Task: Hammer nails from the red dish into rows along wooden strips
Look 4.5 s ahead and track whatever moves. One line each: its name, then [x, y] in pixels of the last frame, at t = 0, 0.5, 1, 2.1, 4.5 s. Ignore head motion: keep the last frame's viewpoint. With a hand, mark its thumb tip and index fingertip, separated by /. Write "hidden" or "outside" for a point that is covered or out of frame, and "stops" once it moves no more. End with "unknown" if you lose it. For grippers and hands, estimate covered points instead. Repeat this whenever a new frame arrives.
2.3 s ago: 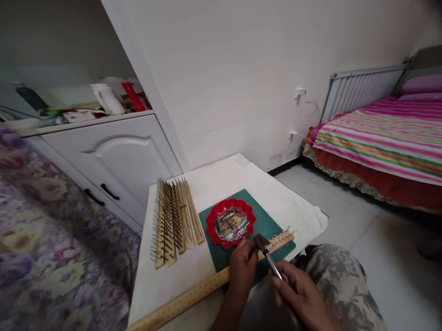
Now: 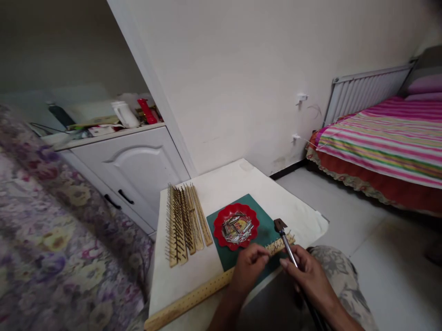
hammer with metal shaft: [288, 248] [292, 259] [297, 262] [281, 271] [289, 270]
left hand: [264, 256]/[267, 256] [284, 281]/[283, 283] [262, 255]/[265, 259] [262, 258]/[266, 262] [237, 225]/[239, 227]
right hand: [282, 258]/[284, 256] [285, 269]/[287, 266] [294, 269]/[293, 269] [280, 281]/[281, 286] [291, 284]/[290, 290]

